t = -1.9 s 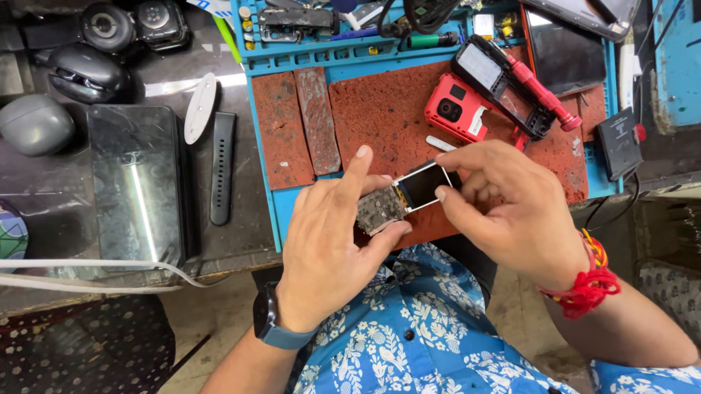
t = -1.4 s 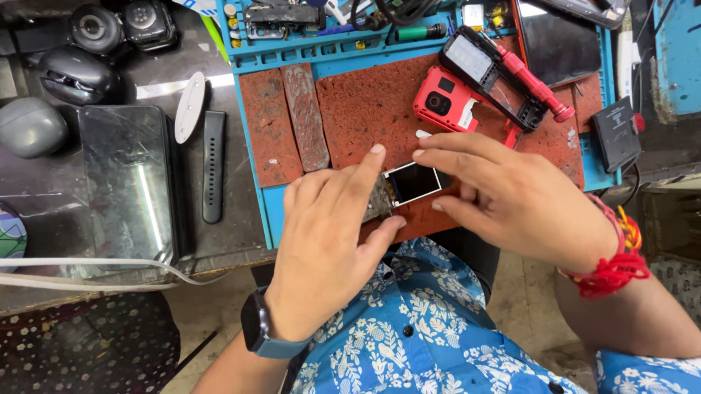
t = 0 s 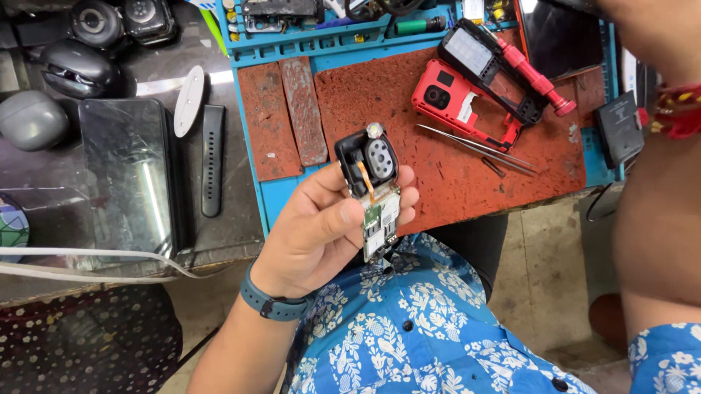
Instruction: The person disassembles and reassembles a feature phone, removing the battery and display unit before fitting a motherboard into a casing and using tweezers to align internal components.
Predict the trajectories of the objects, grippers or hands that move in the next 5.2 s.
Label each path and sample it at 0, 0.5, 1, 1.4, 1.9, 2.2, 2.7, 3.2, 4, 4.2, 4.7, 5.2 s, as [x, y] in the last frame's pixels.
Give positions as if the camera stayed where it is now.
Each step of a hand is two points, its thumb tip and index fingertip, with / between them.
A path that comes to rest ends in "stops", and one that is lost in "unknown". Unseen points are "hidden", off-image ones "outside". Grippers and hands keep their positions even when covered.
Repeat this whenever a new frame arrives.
phone circuit board with attached display and speaker: [373, 197] [369, 186] [371, 184] [374, 187] [363, 183] [362, 183] [360, 181] [363, 181] [372, 181] stops
black Karbonn battery with white label: hidden [559, 76] [473, 157] [440, 168] [428, 176] [436, 184] [458, 188] [470, 196] [492, 211] [471, 170] [443, 185] [395, 208]
left hand: [354, 207]/[384, 166] [350, 189]/[376, 157] [351, 189]/[373, 154] [356, 193]/[379, 160] [337, 189]/[366, 153] [338, 190]/[363, 158] [336, 188]/[362, 159] [338, 188]/[368, 154] [347, 190]/[375, 162] unknown
right hand: [590, 76]/[601, 53] [588, 67]/[575, 50] [499, 147]/[484, 121] [457, 180]/[454, 172] [443, 202]/[432, 167] [435, 201]/[433, 160] [470, 224]/[468, 180] [579, 289]/[549, 256] [512, 217]/[503, 201] [485, 166]/[482, 142] [460, 184]/[466, 146] [419, 193]/[408, 170]

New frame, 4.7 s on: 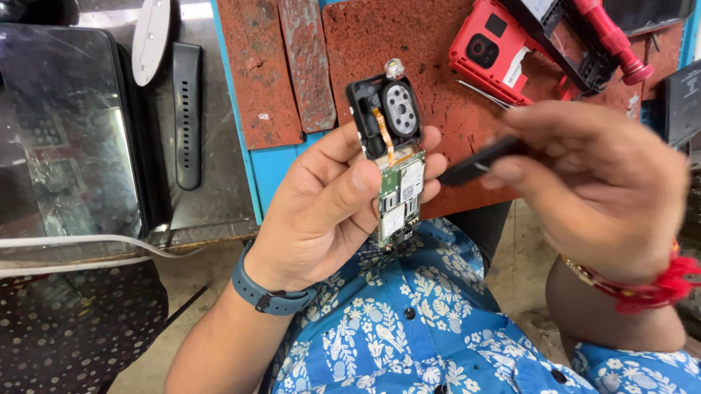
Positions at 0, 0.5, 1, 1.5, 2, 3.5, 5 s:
phone circuit board with attached display and speaker: [396, 158] [396, 160] [381, 145] [383, 154] [381, 152] [433, 142] [448, 150]
black Karbonn battery with white label: [480, 162] [423, 191] [406, 162] [405, 178] [404, 177] [447, 166] [457, 174]
left hand: [364, 166]/[399, 130] [370, 157]/[402, 134] [351, 133]/[396, 139] [357, 138]/[403, 137] [353, 136]/[396, 143] [423, 158]/[393, 99] [428, 170]/[397, 103]
right hand: [502, 162]/[519, 115] [455, 174]/[447, 144] [422, 143]/[412, 107] [420, 159]/[416, 121] [435, 214]/[415, 135] [437, 200]/[458, 148] [435, 228]/[478, 157]

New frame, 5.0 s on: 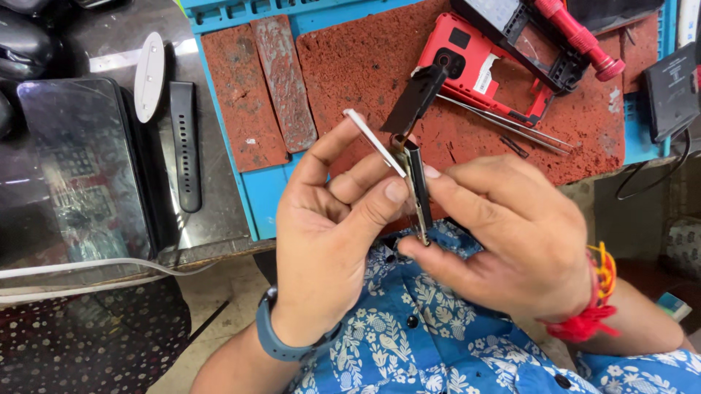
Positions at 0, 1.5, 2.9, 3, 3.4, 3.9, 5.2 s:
phone circuit board with attached display and speaker: [409, 166] [392, 179] [385, 188] [384, 187] [387, 192] [400, 190] [465, 220]
black Karbonn battery with white label: [419, 188] [415, 189] [409, 209] [409, 207] [412, 214] [412, 203] [502, 229]
left hand: [391, 187]/[361, 124] [382, 188]/[413, 145] [372, 206]/[400, 148] [373, 205]/[399, 148] [380, 206]/[404, 157] [403, 212]/[407, 149] [455, 251]/[398, 136]
right hand: [404, 242]/[432, 173] [393, 257]/[414, 139] [440, 223]/[426, 171] [437, 222]/[426, 171] [441, 232]/[424, 183] [419, 264]/[433, 154] [437, 268]/[501, 182]

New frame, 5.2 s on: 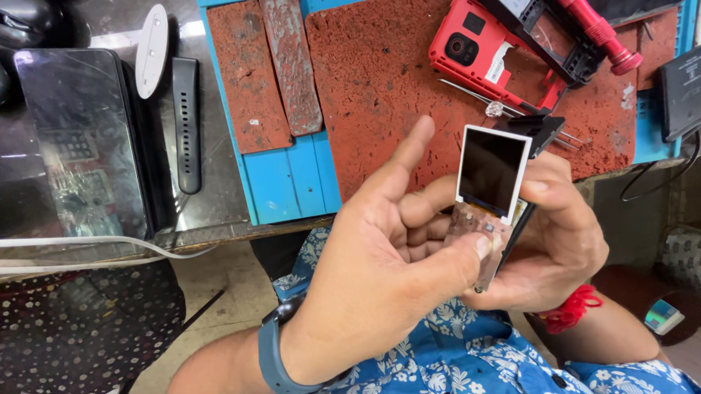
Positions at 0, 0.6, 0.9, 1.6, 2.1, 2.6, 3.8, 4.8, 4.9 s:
phone circuit board with attached display and speaker: [484, 211] [485, 216] [475, 214] [471, 217] [470, 217] [487, 222] [477, 224] [502, 230] [499, 230]
black Karbonn battery with white label: [521, 222] [523, 221] [512, 221] [511, 223] [510, 223] [533, 229] [519, 230] [550, 231] [546, 229]
left hand: [477, 242]/[416, 122] [478, 245]/[418, 132] [474, 243]/[412, 135] [462, 248]/[409, 144] [464, 242]/[414, 138] [470, 252]/[422, 147] [468, 252]/[421, 146] [483, 255]/[422, 145] [478, 256]/[417, 147]
right hand: [449, 260]/[525, 173] [445, 269]/[523, 187] [441, 260]/[516, 190] [436, 258]/[510, 191] [436, 259]/[507, 188] [488, 251]/[506, 193] [457, 252]/[495, 194] [481, 293]/[543, 199] [476, 297]/[543, 195]

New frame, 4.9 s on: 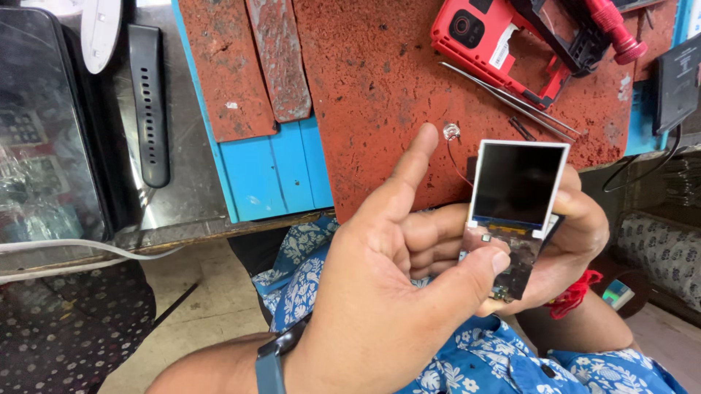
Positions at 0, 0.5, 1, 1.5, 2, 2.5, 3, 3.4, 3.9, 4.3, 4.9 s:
phone circuit board with attached display and speaker: [506, 230] [496, 230] [473, 200] [481, 199] [478, 198] [473, 193] stops
left hand: [490, 261]/[416, 135] [479, 257]/[409, 131] [465, 216]/[378, 96] [466, 216]/[385, 100] [465, 216]/[370, 97] [462, 211]/[376, 97] [461, 210]/[382, 96] stops
right hand: [475, 298]/[552, 191] [456, 287]/[514, 181] [491, 221]/[488, 194] [485, 207]/[484, 185] [484, 205]/[482, 186] stops

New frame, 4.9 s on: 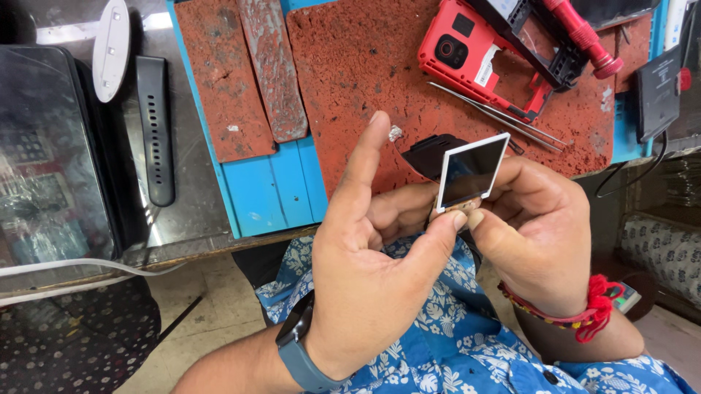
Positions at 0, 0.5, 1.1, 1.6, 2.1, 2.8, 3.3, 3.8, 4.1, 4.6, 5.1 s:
phone circuit board with attached display and speaker: [462, 200] [461, 202] [461, 201] [460, 202] [460, 201] [462, 201] [444, 189] [446, 191] [439, 185] [420, 184] [392, 173]
black Karbonn battery with white label: hidden hidden hidden hidden hidden hidden hidden [464, 200] [448, 194] [427, 191] [448, 186]
right hand: [468, 212]/[469, 197] [469, 213]/[467, 199] [470, 214]/[465, 197] [468, 212]/[465, 198] [468, 211]/[466, 197] [471, 213]/[466, 196] [472, 225]/[466, 183] [479, 219]/[469, 179] [463, 228]/[457, 180] [442, 254]/[448, 175] [469, 190]/[477, 126]

